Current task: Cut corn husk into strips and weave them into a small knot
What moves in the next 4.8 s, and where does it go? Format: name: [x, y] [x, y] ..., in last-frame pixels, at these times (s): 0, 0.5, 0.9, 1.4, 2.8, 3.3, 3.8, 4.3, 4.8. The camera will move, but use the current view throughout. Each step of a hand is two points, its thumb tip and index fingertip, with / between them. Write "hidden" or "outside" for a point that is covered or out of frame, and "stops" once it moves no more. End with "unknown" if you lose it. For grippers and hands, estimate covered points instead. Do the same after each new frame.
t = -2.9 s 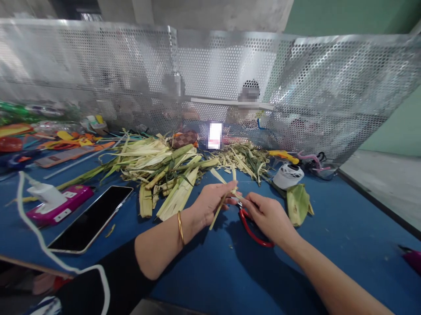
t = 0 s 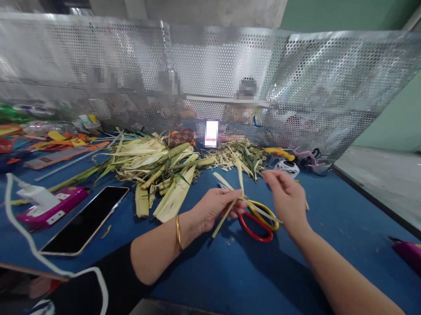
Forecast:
pale woven corn husk strips: [239, 198] [238, 188] [232, 185] [234, 190] [249, 212] [251, 212] [237, 194] [237, 193] [236, 190]
left hand: [245, 192]/[244, 201] [244, 189]/[241, 190] [239, 184]/[236, 187] [244, 186]/[237, 196] [255, 216]/[247, 228] [258, 220]/[249, 230] [241, 182]/[246, 202] [244, 193]/[239, 200] [239, 186]/[237, 197]
right hand: [270, 175]/[265, 179] [234, 199]/[238, 215] [245, 193]/[244, 200] [242, 197]/[250, 211] [248, 191]/[252, 201] [252, 190]/[254, 200] [256, 182]/[255, 193] [244, 202]/[254, 214] [246, 199]/[257, 209]

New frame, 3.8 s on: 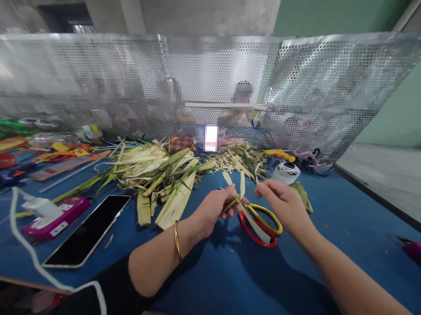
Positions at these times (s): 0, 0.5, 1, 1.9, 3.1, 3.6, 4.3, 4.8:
pale woven corn husk strips: [238, 199] [239, 197] [237, 195] [245, 207] [237, 194] [235, 197] [247, 206] [244, 205]
left hand: [241, 186]/[248, 206] [245, 197]/[241, 205] [241, 191]/[239, 201] [253, 209]/[244, 217] [245, 199]/[241, 197] [245, 193]/[241, 201] [253, 210]/[249, 219] [250, 206]/[247, 215]
right hand: [256, 186]/[257, 196] [245, 207]/[256, 219] [248, 203]/[260, 214] [245, 197]/[250, 206] [239, 210]/[248, 224] [242, 204]/[250, 219] [247, 194]/[252, 204] [249, 192]/[249, 197]

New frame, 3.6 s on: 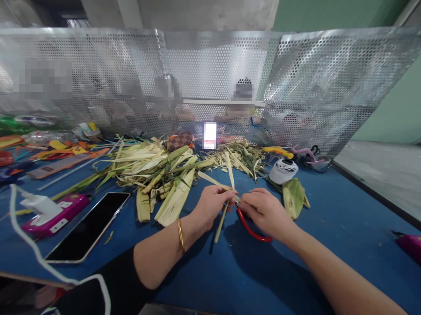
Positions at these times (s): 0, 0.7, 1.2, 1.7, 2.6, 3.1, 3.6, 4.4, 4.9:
pale woven corn husk strips: [232, 193] [244, 202] [242, 201] [233, 193] [252, 204] [244, 208] [240, 206] [235, 203] [227, 190]
left hand: [243, 189]/[238, 197] [250, 206]/[246, 215] [247, 202]/[245, 210] [240, 192]/[240, 198] [254, 211]/[255, 204] [252, 207]/[252, 213] [246, 199]/[245, 210] [239, 195]/[242, 205] unknown
right hand: [239, 200]/[247, 214] [244, 190]/[249, 200] [246, 188]/[246, 193] [244, 194]/[244, 203] [248, 189]/[256, 200] [244, 193]/[245, 200] [247, 197]/[251, 206] [243, 200]/[241, 207] [238, 209]/[230, 207]

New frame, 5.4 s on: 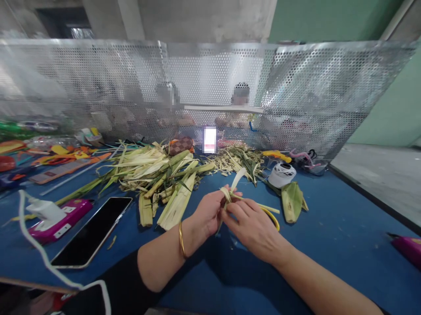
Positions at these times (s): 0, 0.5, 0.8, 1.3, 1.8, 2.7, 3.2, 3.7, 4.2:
pale woven corn husk strips: [228, 195] [236, 200] [235, 200] [239, 199] [227, 189] [239, 197] [232, 192] [228, 190] [233, 193]
left hand: [233, 190]/[237, 193] [243, 191]/[244, 204] [241, 194]/[244, 204] [246, 206]/[249, 202] [234, 191]/[231, 191] [248, 195]/[248, 208] [243, 193]/[240, 198] [236, 191]/[232, 193] [239, 193]/[236, 197]
right hand: [229, 218]/[222, 214] [241, 197]/[244, 206] [239, 197]/[248, 205] [244, 193]/[249, 203] [241, 208]/[232, 205] [245, 195]/[247, 204] [247, 194]/[243, 195] [236, 198]/[241, 211] [251, 188]/[250, 190]

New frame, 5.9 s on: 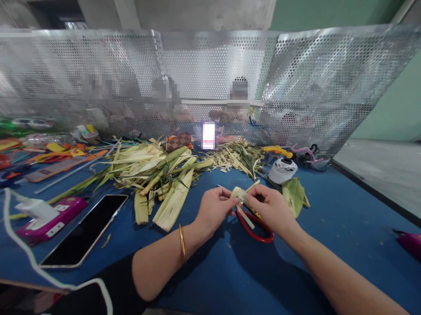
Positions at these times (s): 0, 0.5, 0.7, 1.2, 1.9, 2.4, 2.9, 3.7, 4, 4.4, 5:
pale woven corn husk strips: [239, 196] [240, 197] [240, 198] [246, 212] [246, 212] [234, 198] [230, 192] [225, 192] [227, 194] [234, 196] [242, 203]
left hand: [241, 200]/[237, 200] [240, 202]/[238, 202] [241, 204]/[242, 204] [246, 221]/[249, 227] [252, 221]/[251, 230] [243, 201]/[241, 206] [240, 198]/[238, 200] [234, 187]/[232, 191] [236, 192]/[233, 194] [243, 197]/[240, 201] [251, 206]/[242, 213]
right hand: [244, 197]/[251, 205] [242, 198]/[250, 207] [243, 197]/[245, 195] [242, 196]/[252, 207] [248, 183]/[250, 193] [257, 184]/[250, 187] [231, 215]/[228, 215] [240, 197]/[241, 197] [241, 199]/[247, 212] [245, 189]/[246, 200] [244, 192]/[252, 202]

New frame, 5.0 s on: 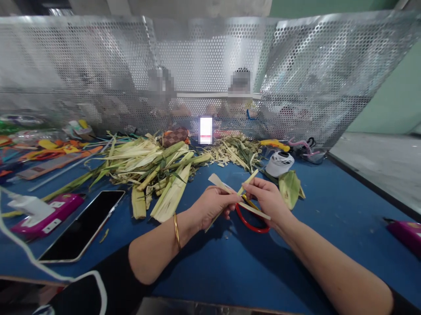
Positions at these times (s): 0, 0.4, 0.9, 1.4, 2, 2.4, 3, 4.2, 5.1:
pale woven corn husk strips: [238, 196] [238, 204] [243, 206] [229, 187] [227, 185] [226, 184] [231, 192] [236, 195] [239, 182]
left hand: [247, 198]/[239, 205] [251, 210]/[241, 221] [251, 208]/[248, 217] [239, 192]/[235, 192] [235, 184]/[234, 186] [234, 183]/[232, 186] [237, 182]/[232, 196] [242, 186]/[243, 202] [229, 187]/[231, 179]
right hand: [241, 185]/[248, 195] [238, 190]/[240, 193] [244, 181]/[242, 186] [234, 205]/[227, 208] [233, 202]/[227, 209] [241, 184]/[240, 188] [241, 178]/[243, 190] [260, 168]/[256, 170] [247, 181]/[247, 189]

